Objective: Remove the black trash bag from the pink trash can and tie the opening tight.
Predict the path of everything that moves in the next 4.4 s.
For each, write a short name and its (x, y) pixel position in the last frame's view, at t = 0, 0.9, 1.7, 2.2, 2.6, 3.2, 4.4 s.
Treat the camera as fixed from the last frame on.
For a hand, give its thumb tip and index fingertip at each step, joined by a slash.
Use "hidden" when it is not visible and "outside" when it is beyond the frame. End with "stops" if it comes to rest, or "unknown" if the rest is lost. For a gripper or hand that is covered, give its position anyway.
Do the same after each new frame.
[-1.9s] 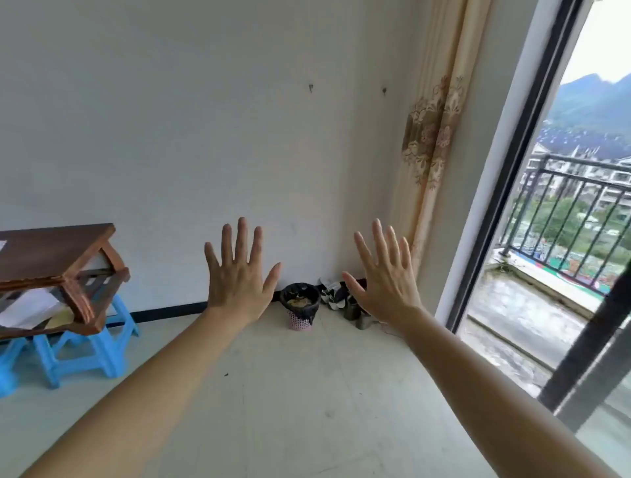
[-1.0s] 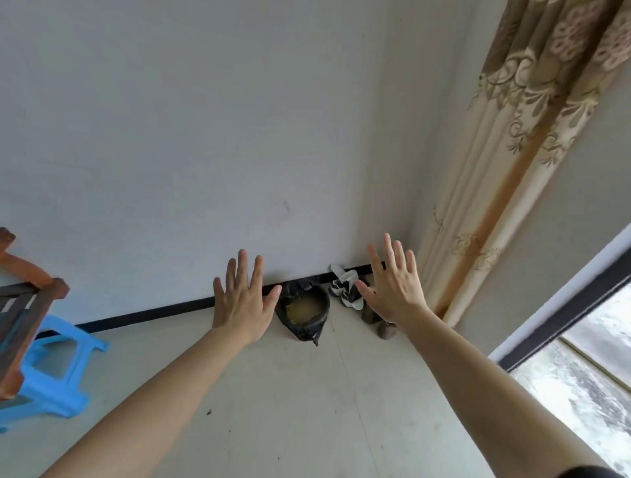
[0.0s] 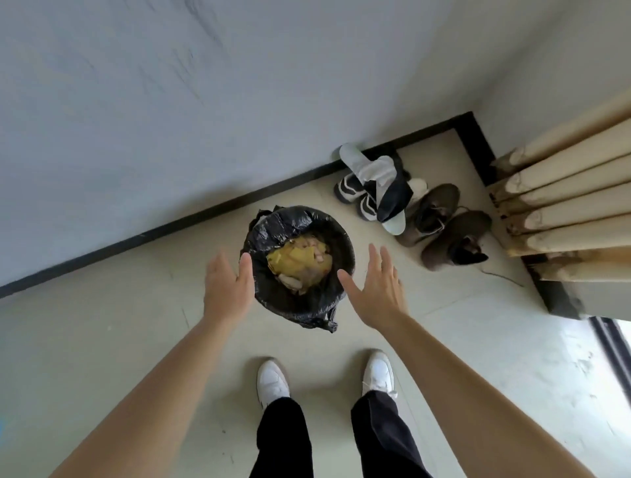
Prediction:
black trash bag: (299, 264) (306, 281) (316, 279) (294, 269) (306, 315) outside (205, 332)
left hand: (245, 257)/(224, 253) (252, 286)/(258, 295) (282, 275)/(283, 272) (217, 274)/(211, 281) (185, 321)/(190, 362) outside (171, 323)/(109, 325)
right hand: (341, 270)/(373, 244) (344, 274)/(354, 276) (346, 272)/(368, 277) (366, 229)/(370, 226) (395, 253)/(411, 263) (100, 324)/(133, 316) (202, 323)/(222, 282)

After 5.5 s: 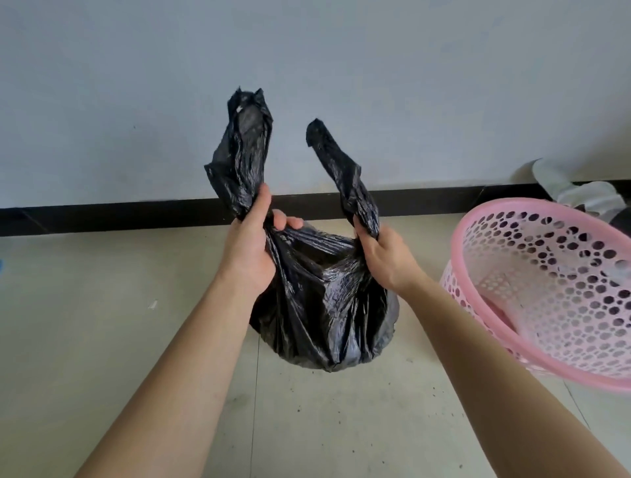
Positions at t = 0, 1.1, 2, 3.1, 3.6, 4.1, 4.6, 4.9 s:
black trash bag: (323, 291) (319, 312) (311, 314) (295, 312) (307, 318) (322, 329) (323, 322) (323, 328)
left hand: (271, 188)/(282, 215) (289, 218)/(299, 241) (279, 229)/(313, 243) (278, 253)/(239, 247) (282, 257)/(258, 253) (274, 235)/(247, 247) (276, 267)/(262, 255) (293, 268)/(272, 266)
right hand: (356, 221)/(369, 247) (317, 277)/(330, 285) (384, 208)/(378, 204) (346, 258)/(330, 229) (336, 261)/(326, 253) (331, 293)/(330, 289) (334, 269)/(342, 264) (336, 279)/(343, 273)

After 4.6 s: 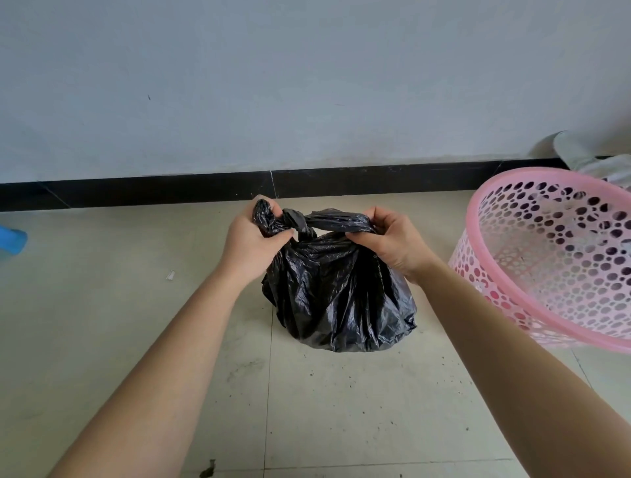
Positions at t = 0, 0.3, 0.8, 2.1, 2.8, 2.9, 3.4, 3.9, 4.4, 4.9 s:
black trash bag: (337, 288) (337, 293) (336, 293) (323, 267) (332, 257) (334, 258) (337, 253) (332, 294) stops
left hand: (291, 234)/(277, 222) (309, 233)/(287, 232) (295, 237)/(297, 226) (209, 235)/(240, 251) (285, 218)/(279, 226) (292, 216)/(285, 219) (271, 176)/(295, 186) (277, 227)/(287, 244) (310, 228)/(304, 242) (302, 224)/(298, 236)
right hand: (348, 237)/(357, 232) (350, 247)/(357, 241) (343, 252)/(351, 243) (414, 209)/(409, 209) (370, 231)/(379, 245) (374, 221)/(373, 239) (381, 190)/(371, 196) (367, 229)/(361, 239) (328, 247)/(327, 252) (333, 256)/(333, 250)

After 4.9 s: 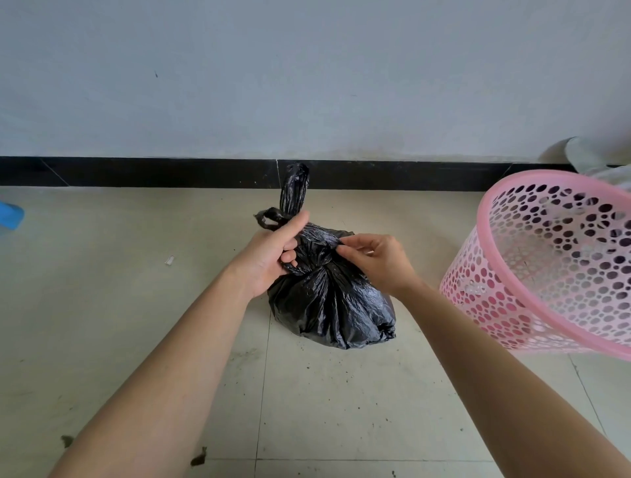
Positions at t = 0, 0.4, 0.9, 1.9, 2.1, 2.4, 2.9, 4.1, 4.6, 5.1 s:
black trash bag: (331, 289) (332, 294) (332, 289) (323, 279) (323, 274) (320, 271) (323, 287) (319, 293) stops
left hand: (309, 214)/(304, 226) (315, 234)/(324, 240) (297, 228)/(316, 231) (288, 222)/(287, 238) (307, 237)/(287, 243) (309, 253)/(282, 244) (302, 239)/(287, 224) (304, 241)/(300, 228) (302, 246)/(298, 237) (312, 245)/(297, 240)
right hand: (338, 249)/(338, 243) (329, 253)/(326, 242) (418, 157)/(406, 157) (374, 195)/(370, 203) (367, 203)/(364, 219) (348, 234)/(338, 213) (327, 260)/(325, 248) (330, 256)/(321, 249) (332, 243)/(328, 240) (325, 241)/(320, 241)

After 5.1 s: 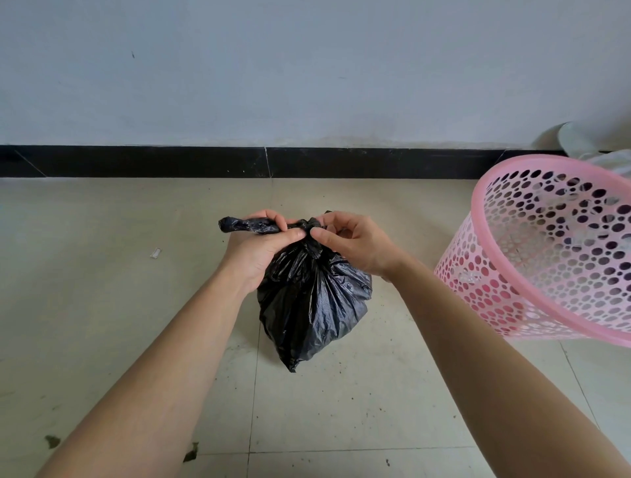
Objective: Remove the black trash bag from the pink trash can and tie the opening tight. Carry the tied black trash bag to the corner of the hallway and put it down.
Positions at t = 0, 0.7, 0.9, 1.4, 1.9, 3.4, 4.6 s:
black trash bag: (313, 289) (316, 258) (314, 256) (309, 247) (303, 305) hidden hidden
left hand: (302, 235)/(286, 229) (279, 218)/(273, 222) (270, 207)/(275, 225) (285, 245)/(274, 248) (272, 319)/(256, 317) unknown
right hand: (315, 231)/(311, 231) (363, 237)/(368, 222) (376, 231)/(395, 226) (318, 248)/(347, 232) (317, 318)/(344, 298) unknown

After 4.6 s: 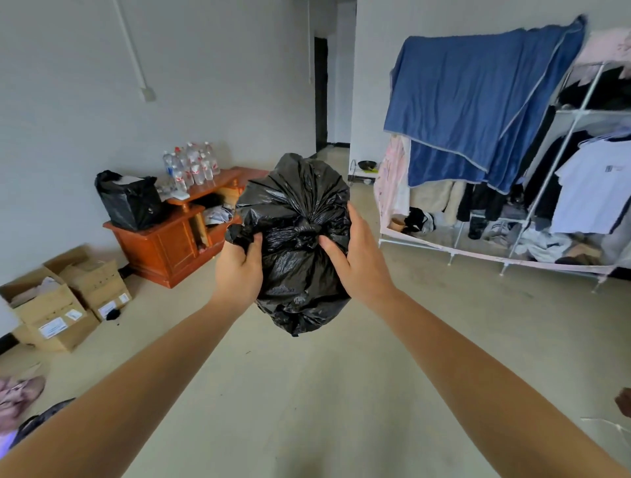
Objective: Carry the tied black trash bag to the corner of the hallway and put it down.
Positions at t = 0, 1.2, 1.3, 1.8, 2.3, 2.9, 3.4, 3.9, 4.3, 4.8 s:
black trash bag: (295, 241) (306, 127) (302, 128) (293, 117) (305, 111) (295, 105) (303, 102) (303, 96) (308, 93) (319, 98)
left hand: (256, 232)/(259, 227) (293, 119)/(292, 118) (289, 121)/(289, 120) (282, 111)/(283, 111) (296, 105)/(296, 105) (286, 101)/(287, 100) (296, 98)/(297, 98) (297, 93)/(297, 93) (302, 90)/(303, 90) (314, 95)/(315, 94)
right hand: (323, 234)/(349, 201) (315, 119)/(324, 110) (310, 120)/(318, 112) (298, 110)/(304, 104) (308, 105)/(316, 100) (298, 102)/(302, 100) (306, 102)/(309, 100) (307, 95)/(309, 93) (310, 92)/(314, 90) (321, 97)/(324, 96)

